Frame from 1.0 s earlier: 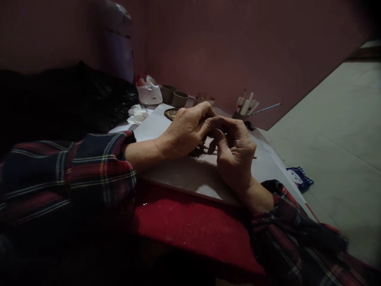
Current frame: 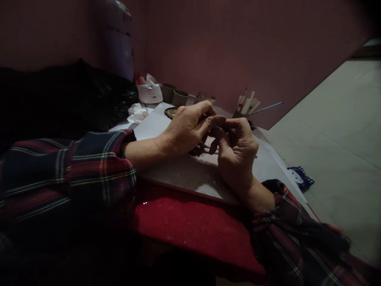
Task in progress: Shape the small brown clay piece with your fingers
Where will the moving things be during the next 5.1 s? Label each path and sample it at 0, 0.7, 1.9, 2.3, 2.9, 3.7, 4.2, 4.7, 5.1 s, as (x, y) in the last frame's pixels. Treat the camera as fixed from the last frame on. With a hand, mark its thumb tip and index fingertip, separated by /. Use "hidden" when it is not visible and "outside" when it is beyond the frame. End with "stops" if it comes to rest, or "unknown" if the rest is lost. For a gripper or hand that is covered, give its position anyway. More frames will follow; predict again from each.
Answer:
left hand: (222, 117)/(214, 124) (220, 119)/(213, 124) (215, 126)/(212, 127) (216, 122)/(214, 121) (222, 114)/(221, 116) (228, 124)/(222, 122) (222, 133)/(224, 121) (218, 129)/(226, 117) (219, 125)/(222, 123)
right hand: (216, 131)/(217, 127) (213, 132)/(215, 126) (209, 136)/(212, 130) (208, 133)/(213, 128) (214, 132)/(218, 120) (217, 130)/(217, 128) (229, 128)/(222, 125) (237, 127)/(224, 122) (232, 126)/(226, 121)

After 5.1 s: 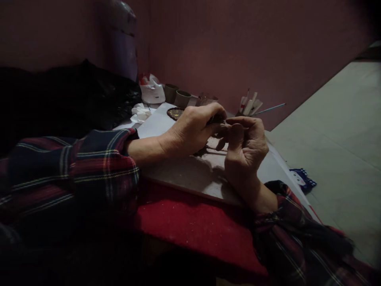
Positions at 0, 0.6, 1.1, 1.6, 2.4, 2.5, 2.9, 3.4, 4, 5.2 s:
left hand: (221, 125)/(224, 123) (221, 122)/(223, 117) (228, 119)/(224, 126) (234, 129)/(225, 118) (222, 124)/(221, 120) (222, 125)/(221, 121) (228, 130)/(224, 123) (225, 126)/(227, 120) (222, 121)/(221, 127) (220, 124)/(219, 127)
right hand: (235, 126)/(228, 121) (226, 127)/(225, 122) (220, 129)/(227, 120) (223, 129)/(226, 121) (224, 126)/(221, 126) (225, 126)/(221, 128) (229, 123)/(226, 129) (232, 121)/(225, 130) (220, 126)/(218, 130) (216, 126)/(215, 133)

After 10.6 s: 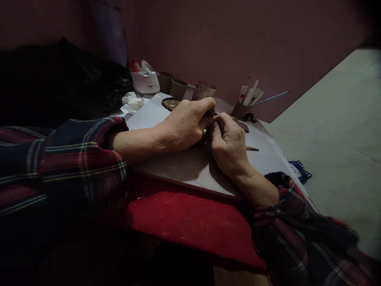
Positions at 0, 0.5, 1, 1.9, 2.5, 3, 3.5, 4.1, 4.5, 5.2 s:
small brown clay piece: (210, 130) (211, 130) (216, 125) (216, 125) (218, 122) (217, 123) (215, 126) (214, 122) (214, 124) (215, 119)
left hand: (209, 120)/(212, 121) (210, 118)/(213, 121) (221, 110)/(222, 116) (214, 115)/(220, 114) (218, 115)/(228, 110) (220, 121)/(217, 112) (216, 116)/(213, 115) (220, 112)/(217, 110) (214, 115)/(219, 112) (217, 122)/(224, 112)
right hand: (210, 120)/(211, 130) (210, 119)/(210, 129) (220, 113)/(218, 121) (216, 119)/(218, 120) (224, 111)/(227, 115) (220, 125)/(216, 115) (217, 130)/(213, 117) (212, 123)/(216, 113) (212, 125)/(215, 115) (216, 116)/(220, 113)

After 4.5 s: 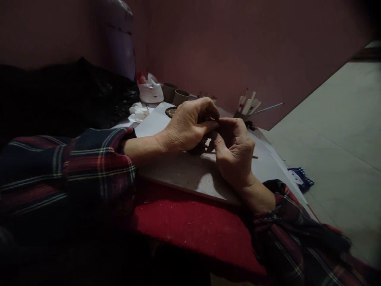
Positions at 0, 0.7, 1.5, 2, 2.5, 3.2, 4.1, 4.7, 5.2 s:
right hand: (212, 133)/(215, 124) (215, 125)/(219, 122) (220, 125)/(218, 124) (216, 125)/(216, 127) (215, 126)/(215, 128) (215, 126)/(214, 126) (213, 127)/(212, 130) stops

